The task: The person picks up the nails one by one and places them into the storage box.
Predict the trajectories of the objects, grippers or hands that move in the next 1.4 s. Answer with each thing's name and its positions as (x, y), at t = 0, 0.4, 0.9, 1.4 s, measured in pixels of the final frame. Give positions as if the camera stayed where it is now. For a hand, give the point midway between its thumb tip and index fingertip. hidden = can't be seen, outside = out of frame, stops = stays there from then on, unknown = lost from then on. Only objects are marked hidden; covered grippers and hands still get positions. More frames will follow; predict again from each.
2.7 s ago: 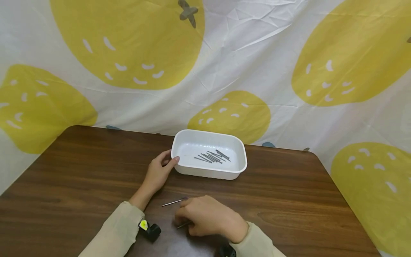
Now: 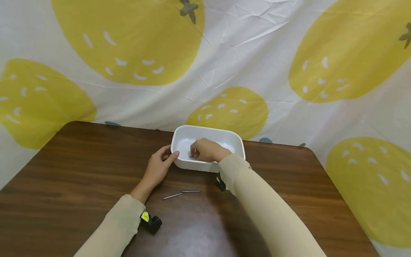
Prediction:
right hand: (198, 155) (199, 152) (194, 175) (196, 186)

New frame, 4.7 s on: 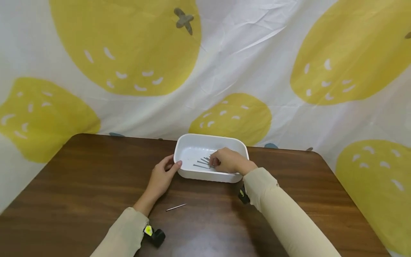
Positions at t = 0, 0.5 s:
right hand: (215, 164) (191, 182)

